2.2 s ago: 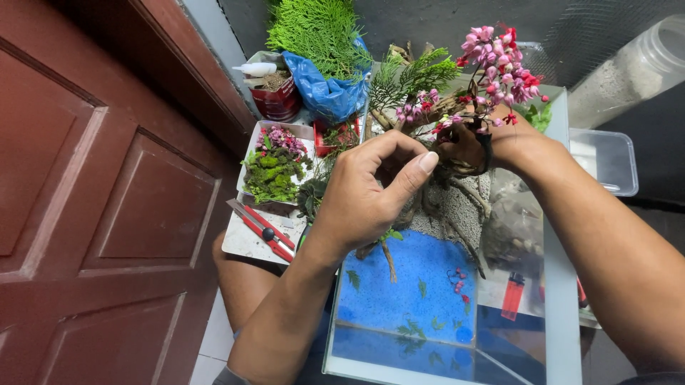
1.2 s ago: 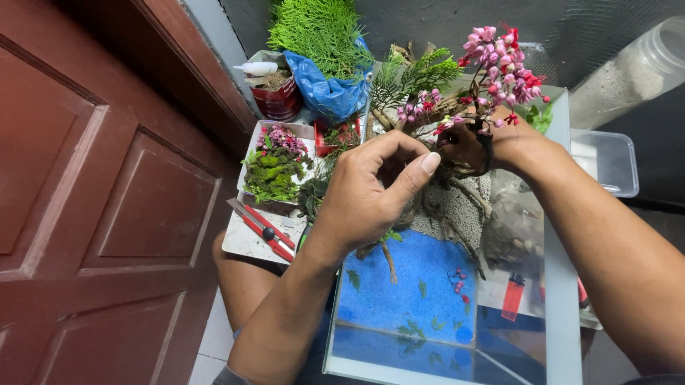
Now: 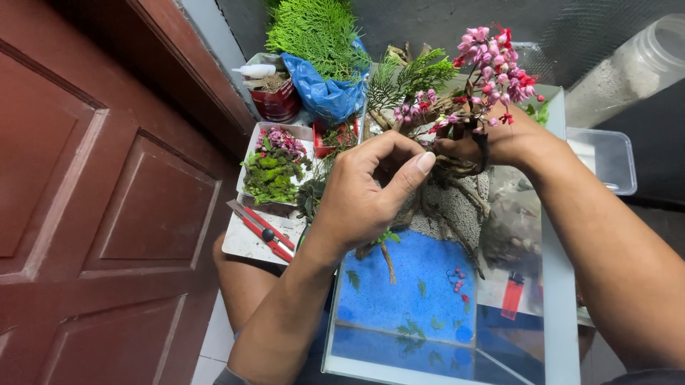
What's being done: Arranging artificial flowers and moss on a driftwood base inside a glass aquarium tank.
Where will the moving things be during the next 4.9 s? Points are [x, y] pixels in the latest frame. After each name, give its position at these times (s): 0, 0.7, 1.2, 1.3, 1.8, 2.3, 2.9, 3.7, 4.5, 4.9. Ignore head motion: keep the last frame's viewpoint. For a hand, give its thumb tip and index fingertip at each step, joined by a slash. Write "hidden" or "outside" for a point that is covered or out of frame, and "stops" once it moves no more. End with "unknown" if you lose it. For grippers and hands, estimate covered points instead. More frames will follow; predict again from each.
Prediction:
small pink flower sprig: hidden hidden [507, 154] [501, 160] [491, 170] [492, 169] [492, 169] [471, 234] [289, 167] [232, 165]
left hand: [428, 160]/[422, 168] [429, 159]/[424, 169] [444, 171]/[438, 174] [449, 193]/[440, 187] [410, 212]/[415, 199] [407, 211]/[421, 200] [413, 213]/[435, 190] [402, 268]/[398, 245] [298, 192]/[290, 182] [240, 179]/[241, 179]
right hand: [443, 148]/[451, 141] [453, 143]/[460, 126] [511, 162]/[514, 156] [508, 168]/[514, 162] [498, 175]/[506, 174] [501, 173]/[503, 170] [500, 173]/[508, 175] [479, 248]/[476, 239] [455, 256]/[446, 236] [463, 251]/[452, 243]

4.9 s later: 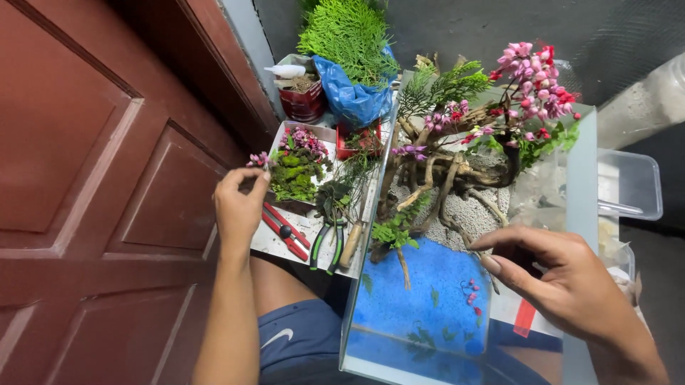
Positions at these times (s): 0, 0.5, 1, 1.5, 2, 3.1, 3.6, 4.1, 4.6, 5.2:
small pink flower sprig: [258, 160] [291, 120] [286, 137] hidden hidden hidden hidden hidden hidden hidden
green leafy sprig: hidden hidden hidden hidden hidden hidden [290, 166] [295, 171] [309, 166] [306, 175]
left hand: [265, 174]/[265, 175] [289, 131]/[287, 131] [298, 142]/[293, 129] [278, 206]/[274, 192] [275, 188]/[274, 189] [293, 176]/[291, 174] [278, 157]/[279, 155] [299, 184]/[295, 163] [310, 190]/[306, 184] [299, 172]/[297, 170]

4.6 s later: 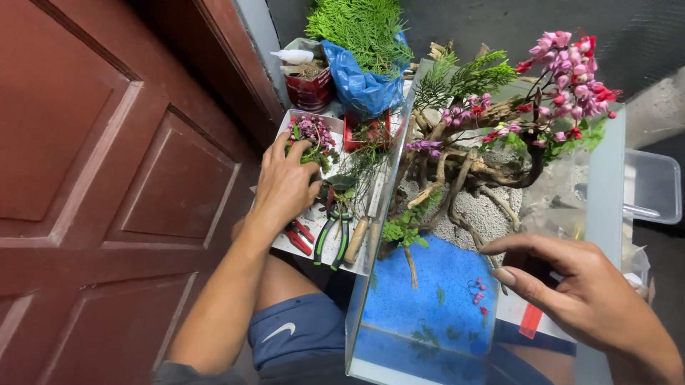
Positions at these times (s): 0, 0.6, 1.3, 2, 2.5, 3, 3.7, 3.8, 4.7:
green leafy sprig: [316, 158] [313, 168] [320, 169] [310, 169] [307, 157] [304, 188] [305, 204] stops
left hand: [317, 183]/[312, 177] [306, 164]/[303, 162] [310, 163]/[315, 153] [293, 156]/[298, 140] [283, 143]/[279, 125] [298, 202]/[294, 186] [315, 216]/[312, 205] [316, 215]/[311, 203] [304, 211]/[297, 211]
right hand: [501, 272]/[483, 256] [500, 275]/[481, 255] [497, 273]/[482, 254] [497, 276]/[481, 255] [496, 276]/[479, 253] [500, 275]/[482, 253] [578, 222]/[558, 234] [581, 222]/[559, 233] [573, 224]/[552, 236]

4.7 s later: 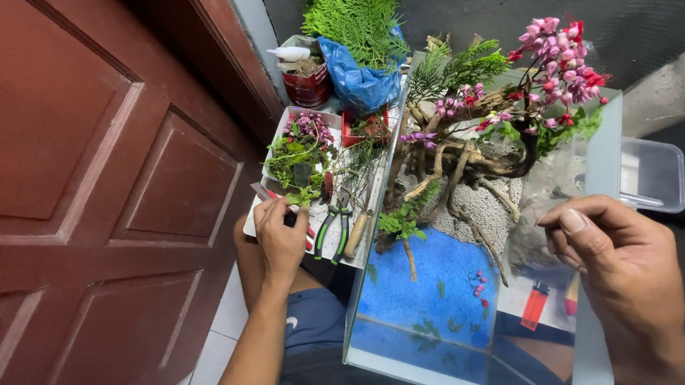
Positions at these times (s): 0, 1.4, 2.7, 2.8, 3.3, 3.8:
green leafy sprig: [303, 196] [316, 184] stops
left hand: [304, 207]/[296, 207] [271, 154]/[268, 147] [314, 167]/[331, 154] [318, 158]/[331, 148] [344, 177]/[358, 179] [296, 163]/[299, 147]
right hand: [565, 211]/[545, 224] [556, 216]/[542, 228] [553, 219]/[538, 230] stops

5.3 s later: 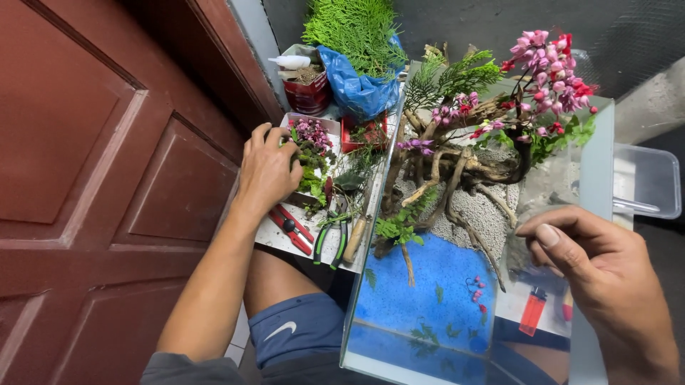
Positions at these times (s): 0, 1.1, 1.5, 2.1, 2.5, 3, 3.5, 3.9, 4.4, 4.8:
small moss clump: [292, 148] [289, 145] [286, 135] [332, 149] [444, 213] [442, 230] [451, 221] [471, 217] [496, 205] [524, 196]
left hand: [296, 162]/[293, 151] [286, 143]/[283, 138] [291, 140]/[285, 125] [327, 161]/[322, 137] [428, 226]/[436, 202] [443, 241]/[448, 199] [389, 209]/[379, 158] [246, 168]/[262, 152] [343, 202]/[346, 188] [343, 206]/[344, 194]
right hand: [538, 229]/[522, 236] [529, 227]/[514, 235] [529, 227]/[514, 236] [549, 220]/[530, 227] [517, 245]/[508, 228] [456, 251]/[459, 224] [463, 235]/[464, 218] [487, 226]/[487, 213] [508, 215]/[510, 206] [537, 206]/[541, 199]

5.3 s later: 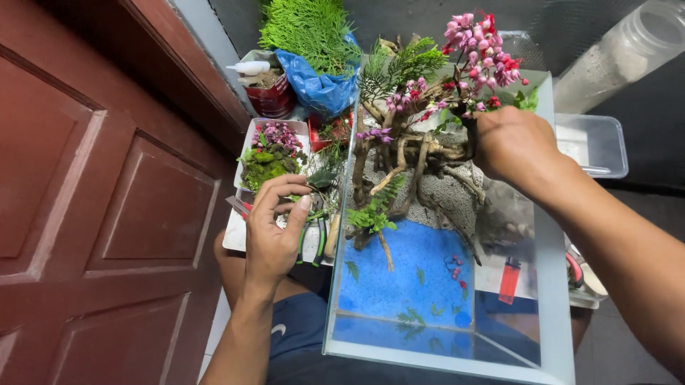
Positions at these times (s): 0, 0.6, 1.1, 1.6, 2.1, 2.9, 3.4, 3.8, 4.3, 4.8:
left hand: [305, 198]/[310, 192] [308, 205]/[310, 200] [312, 206]/[315, 202] [312, 208]/[314, 203] [310, 208]/[313, 205] [303, 211]/[307, 208] stops
right hand: [487, 151]/[487, 150] [461, 148]/[472, 139] [445, 143]/[449, 145] [459, 144]/[470, 137] [461, 150]/[468, 142] [460, 149]/[464, 138] [452, 146]/[458, 139] [446, 146]/[455, 142] [448, 156]/[457, 135] [448, 147]/[457, 139]

